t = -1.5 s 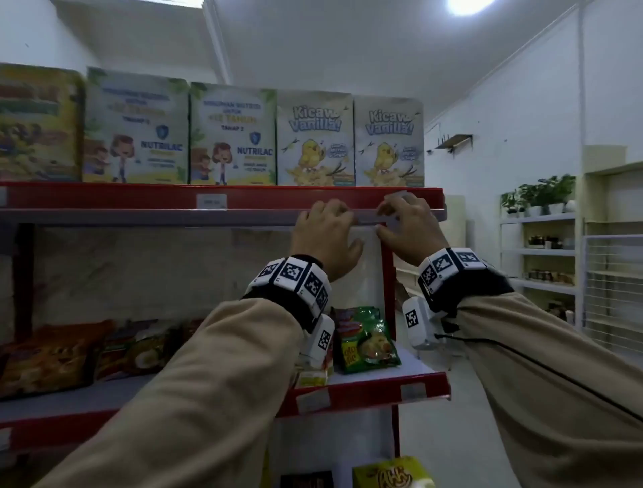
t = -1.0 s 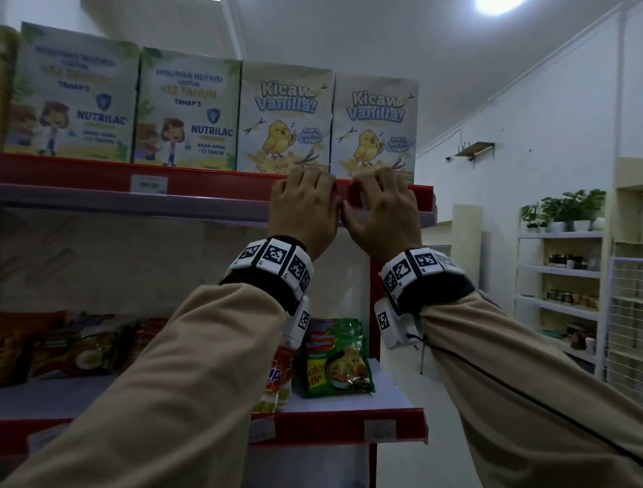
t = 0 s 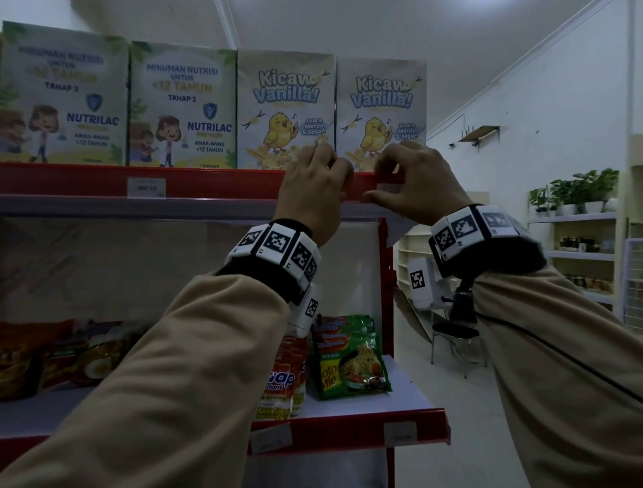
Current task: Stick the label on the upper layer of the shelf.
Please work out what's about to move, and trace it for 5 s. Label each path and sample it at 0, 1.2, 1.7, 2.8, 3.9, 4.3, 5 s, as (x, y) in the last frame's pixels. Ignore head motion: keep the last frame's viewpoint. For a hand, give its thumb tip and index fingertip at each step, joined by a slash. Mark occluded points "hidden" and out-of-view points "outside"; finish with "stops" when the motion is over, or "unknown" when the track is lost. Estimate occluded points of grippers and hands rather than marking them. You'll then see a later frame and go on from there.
small white price label: (390, 188) (376, 164) (337, 147) (337, 177) (338, 193) (337, 193) (343, 191)
left hand: (339, 190)/(342, 169) (331, 172)/(325, 167) (321, 155)/(318, 163) (324, 172)/(321, 165) (321, 174)/(314, 171) (315, 173)/(310, 168) (178, 183)/(191, 161)
right hand: (364, 196)/(378, 172) (371, 153)/(374, 144) (340, 165)/(348, 154) (343, 170)/(340, 164) (347, 181)/(347, 179) (347, 182)/(347, 171) (226, 186)/(244, 169)

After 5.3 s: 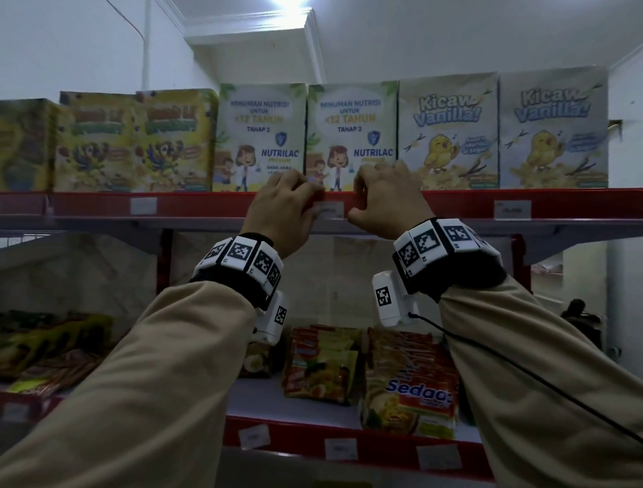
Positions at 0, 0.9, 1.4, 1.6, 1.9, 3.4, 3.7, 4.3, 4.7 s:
small white price label: (329, 210) (323, 205) (320, 179) (310, 179) (303, 194) (297, 209) stops
left hand: (316, 206)/(318, 186) (300, 211)/(304, 189) (289, 185)/(294, 182) (293, 180)/(294, 182) (290, 187)/(288, 188) (284, 197)/(282, 193) (285, 196)/(283, 194) (246, 199)/(252, 189) (165, 209)/(175, 187)
right hand: (347, 210)/(359, 191) (318, 208)/(319, 193) (319, 175)/(320, 172) (308, 178)/(314, 165) (308, 184)/(307, 177) (302, 200)/(306, 198) (303, 201)/(305, 198) (269, 203)/(276, 194) (187, 205)/(208, 190)

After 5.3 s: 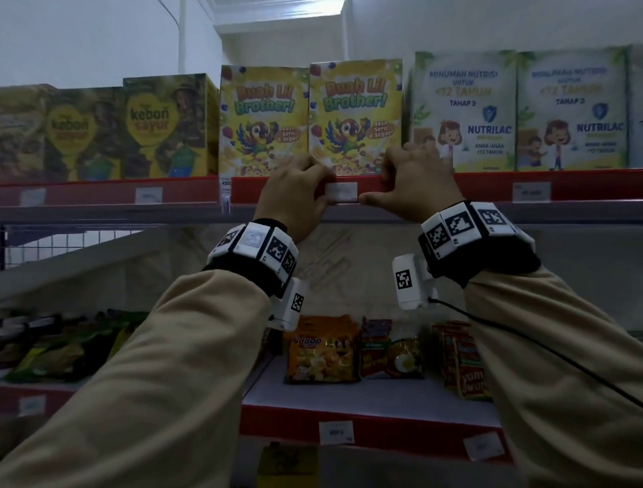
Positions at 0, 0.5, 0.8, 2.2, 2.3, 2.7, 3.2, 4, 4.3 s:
small white price label: (342, 192) (338, 193) (330, 193) (338, 148) (333, 153) (328, 165) (301, 176) (305, 191) (303, 195)
left hand: (330, 195)/(329, 175) (332, 194)/(328, 171) (329, 189)/(327, 174) (321, 156)/(317, 163) (320, 160)/(317, 164) (307, 171)/(307, 168) (290, 175)/(288, 165) (290, 174)/(286, 175) (290, 175)/(289, 174)
right hand: (356, 196)/(388, 176) (332, 188)/(340, 171) (329, 187)/(341, 177) (329, 158)/(342, 144) (323, 163)/(335, 150) (339, 153)/(338, 153) (308, 169)/(306, 165) (313, 181)/(316, 178) (313, 182)/(315, 179)

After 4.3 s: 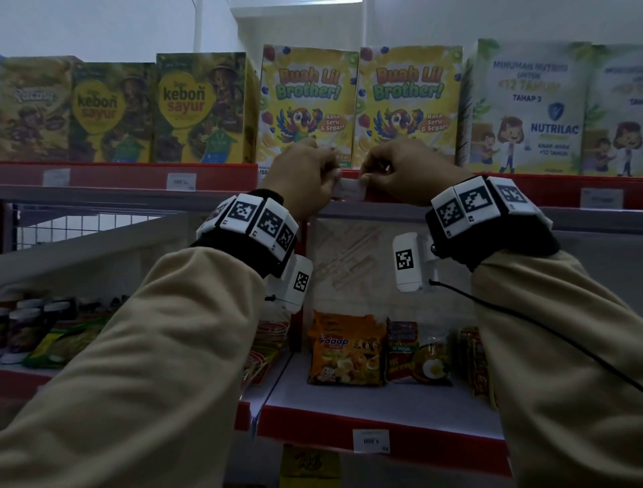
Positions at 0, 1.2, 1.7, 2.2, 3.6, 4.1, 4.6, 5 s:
small white price label: (181, 182) (181, 182) (181, 182) (181, 182) (157, 181) (160, 155) (155, 158) (143, 130)
left hand: (338, 166)/(334, 165) (261, 187)/(278, 176) (198, 192)/(217, 183) (173, 188)/(181, 170) (159, 186)/(154, 160) (160, 185)/(156, 160) (145, 156)/(150, 155) (136, 163)/(134, 160)
right hand: (362, 175)/(363, 172) (322, 186)/(314, 179) (241, 190)/(249, 158) (225, 187)/(244, 165) (158, 175)/(176, 170) (161, 148)/(165, 141) (154, 154)/(155, 148) (153, 124)/(153, 122)

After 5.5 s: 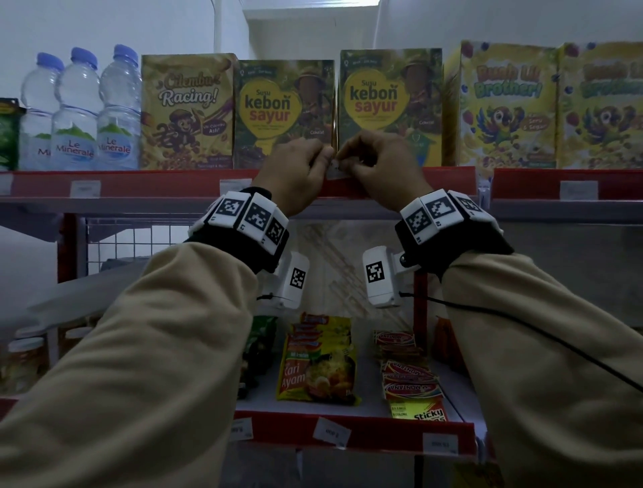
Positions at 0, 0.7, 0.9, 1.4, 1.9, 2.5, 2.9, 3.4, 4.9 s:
small white price label: (337, 169) (338, 185) (338, 186) (339, 189) (338, 189) (331, 188) stops
small white price label: (234, 186) (234, 186) (234, 186) (234, 186) (234, 186) (234, 186) (234, 186) (230, 188) (206, 157)
left hand: (328, 149)/(321, 163) (322, 160)/(315, 166) (324, 156)/(316, 169) (320, 165)/(307, 183) (319, 167)/(312, 166) (230, 190)/(229, 172) (205, 188)/(207, 167) (204, 190)/(203, 167) (192, 156)/(202, 163)
right hand: (342, 161)/(339, 158) (349, 178)/(346, 171) (349, 179)/(345, 172) (348, 178)/(342, 173) (349, 182)/(350, 165) (271, 183)/(282, 167) (236, 187)/(249, 166) (229, 187)/(231, 169) (202, 150)/(219, 152)

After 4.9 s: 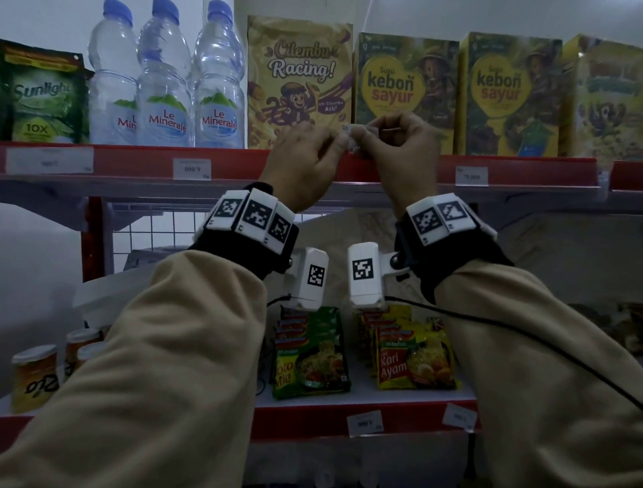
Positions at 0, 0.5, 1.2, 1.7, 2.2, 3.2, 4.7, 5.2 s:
small white price label: (352, 138) (355, 142) (319, 143) (315, 161) (315, 169) (314, 172) (307, 171) (307, 171)
left hand: (339, 136)/(333, 145) (334, 147)/(329, 142) (301, 123)/(296, 135) (306, 136)/(294, 145) (303, 141)/(292, 150) (298, 153)/(290, 149) (163, 172)/(164, 137) (171, 170)/(165, 140)
right hand: (354, 130)/(368, 133) (362, 144)/(363, 141) (328, 142)/(330, 138) (321, 159)/(326, 155) (322, 161)/(328, 158) (324, 163)/(328, 154) (190, 174)/(226, 144) (186, 175)/(197, 147)

